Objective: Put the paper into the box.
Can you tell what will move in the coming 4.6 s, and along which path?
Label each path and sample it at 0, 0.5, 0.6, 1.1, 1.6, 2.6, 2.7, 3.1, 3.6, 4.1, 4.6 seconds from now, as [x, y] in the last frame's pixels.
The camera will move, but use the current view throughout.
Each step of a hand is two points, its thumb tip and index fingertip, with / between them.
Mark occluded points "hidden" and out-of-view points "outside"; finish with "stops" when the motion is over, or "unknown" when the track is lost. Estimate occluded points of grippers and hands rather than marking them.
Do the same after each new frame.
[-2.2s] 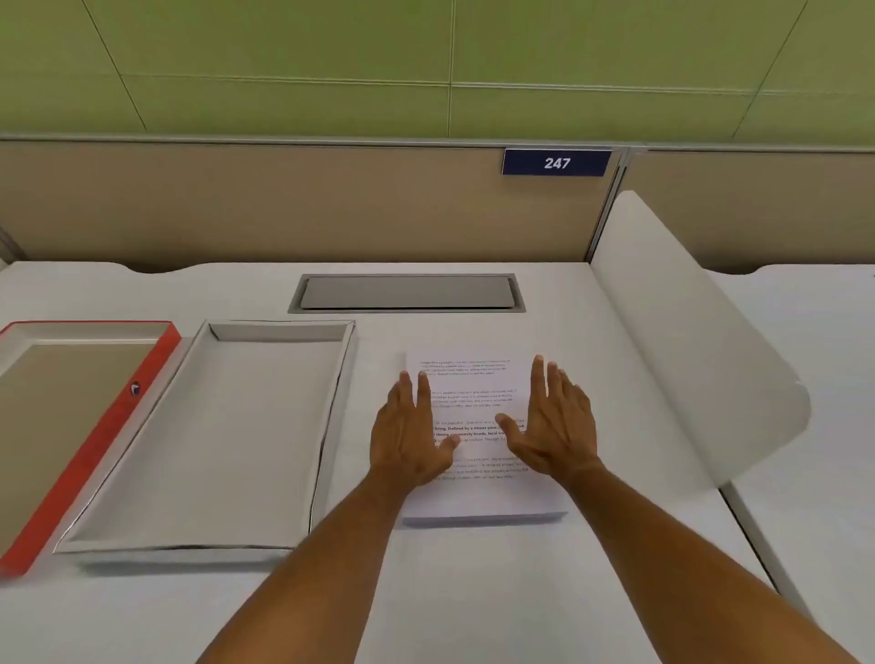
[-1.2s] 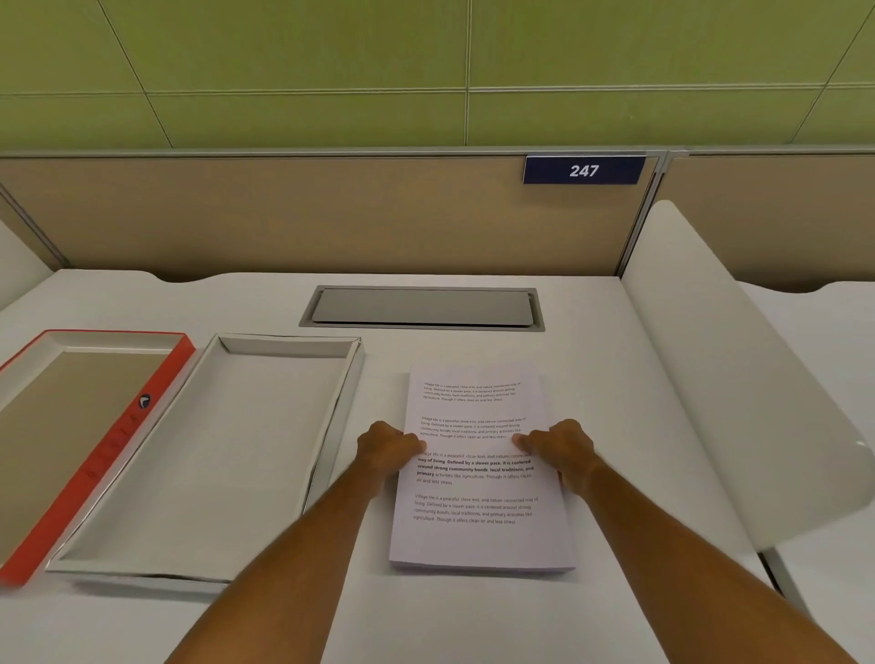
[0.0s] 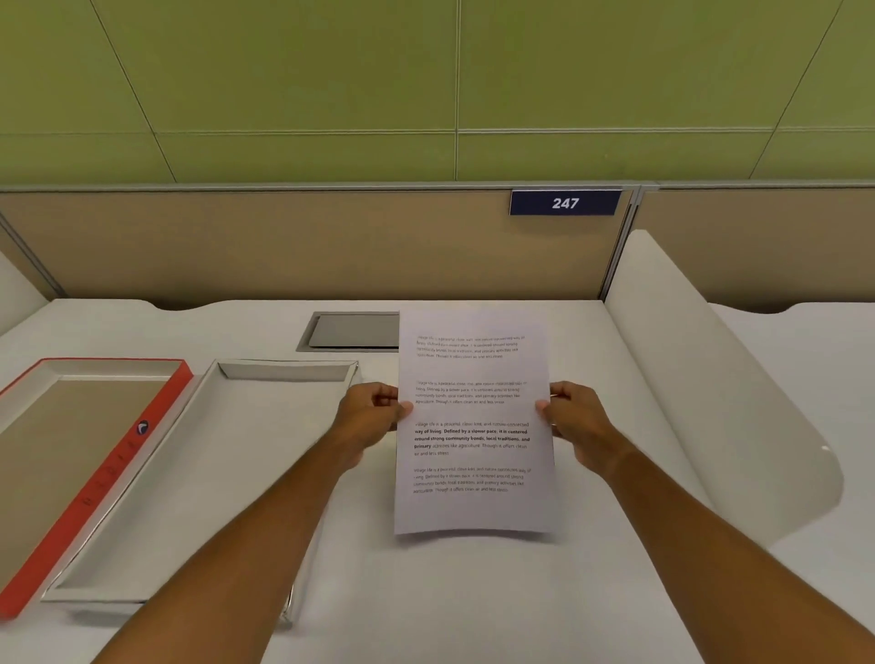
stack of printed white paper: [473, 419] [475, 396] [475, 395] [474, 399] [476, 399] [435, 393] [415, 391] [286, 407] [235, 455] [235, 462] [240, 467]
left hand: [407, 407]/[403, 402] [405, 387]/[396, 375] [406, 380]/[397, 364] [402, 377]/[395, 366] [407, 393]/[397, 381] [346, 384]/[340, 371] [322, 383]/[317, 370] [204, 388]/[195, 385] [182, 429]/[171, 425] [192, 432]/[173, 431] [193, 430]/[194, 429]
right hand: [540, 407]/[531, 398] [544, 387]/[545, 376] [544, 384]/[546, 375] [541, 391]/[546, 383] [543, 401]/[545, 389] [511, 376]/[505, 369] [487, 372]/[484, 367] [352, 383]/[360, 390] [301, 436]/[310, 438] [294, 430]/[299, 432] [300, 442]/[305, 441]

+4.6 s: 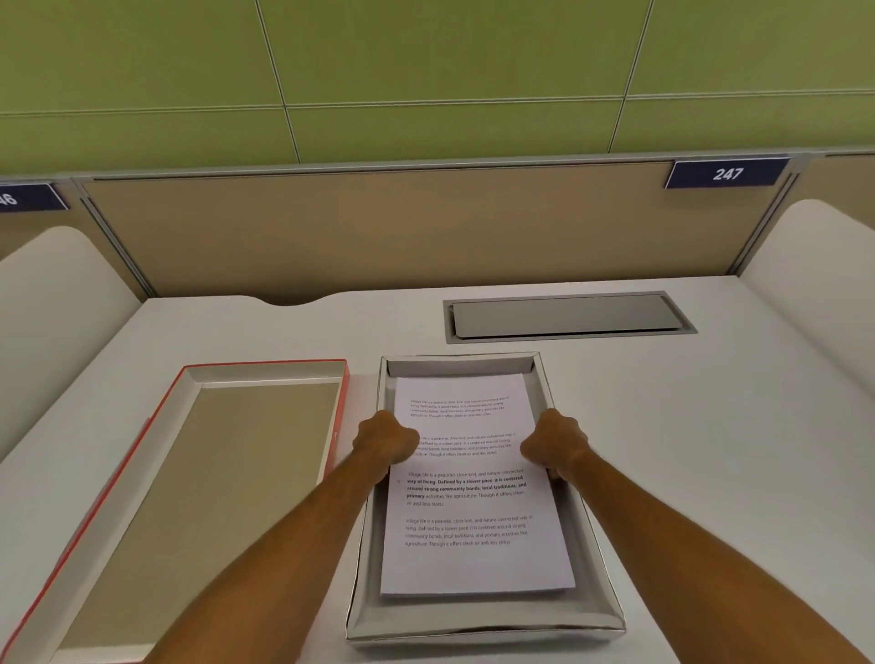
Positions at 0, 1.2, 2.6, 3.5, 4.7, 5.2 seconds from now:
left hand: [409, 436]/[401, 434] [449, 510]/[414, 444] [425, 422]/[426, 448] [402, 392]/[423, 422] [388, 388]/[408, 421] [385, 379]/[403, 415]
right hand: [526, 442]/[534, 440] [496, 497]/[518, 442] [499, 446]/[510, 457] [493, 375]/[506, 382] [495, 362]/[495, 378] [507, 358]/[510, 384]

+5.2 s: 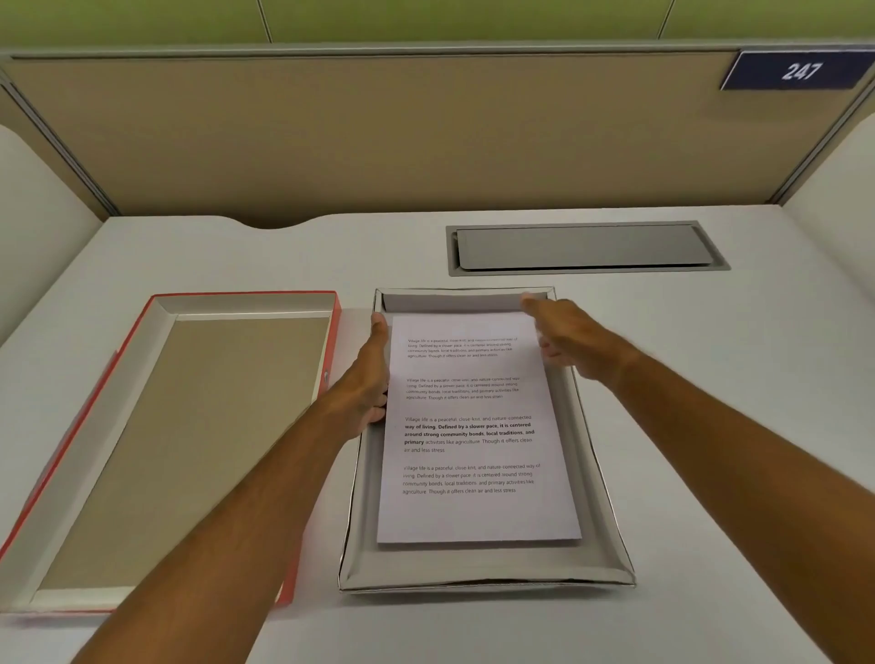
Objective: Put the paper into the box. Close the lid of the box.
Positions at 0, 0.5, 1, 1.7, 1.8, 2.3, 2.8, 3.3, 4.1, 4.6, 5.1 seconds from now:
red-orange box lid: [202, 435] [202, 435] [202, 435] [202, 435] [202, 435] [202, 435] [206, 432] [183, 375] [281, 346] [422, 384] [480, 404]
left hand: [380, 316]/[400, 355] [374, 309]/[393, 370] [409, 329]/[411, 356] [370, 433]/[310, 352] [357, 450]/[294, 367] [319, 488]/[263, 410] [320, 450]/[309, 445] [193, 338]/[190, 347] [60, 340]/[101, 346] [273, 387]/[289, 394] [359, 403]/[357, 416]
right hand: [521, 294]/[522, 323] [533, 329]/[535, 359] [510, 351]/[527, 365] [402, 453]/[449, 353] [391, 469]/[440, 359] [343, 504]/[405, 383] [345, 456]/[411, 371] [326, 412]/[382, 347] [408, 365]/[397, 364] [548, 376]/[536, 379] [598, 392]/[583, 397]

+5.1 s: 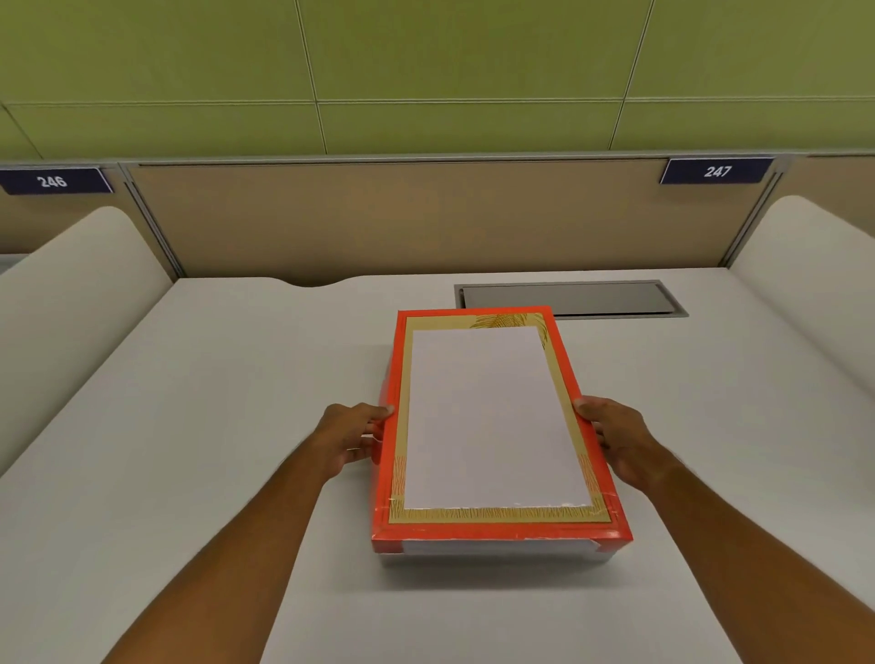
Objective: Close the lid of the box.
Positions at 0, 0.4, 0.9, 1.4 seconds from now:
red-orange box lid: [487, 412] [486, 419] [484, 425] [484, 430]

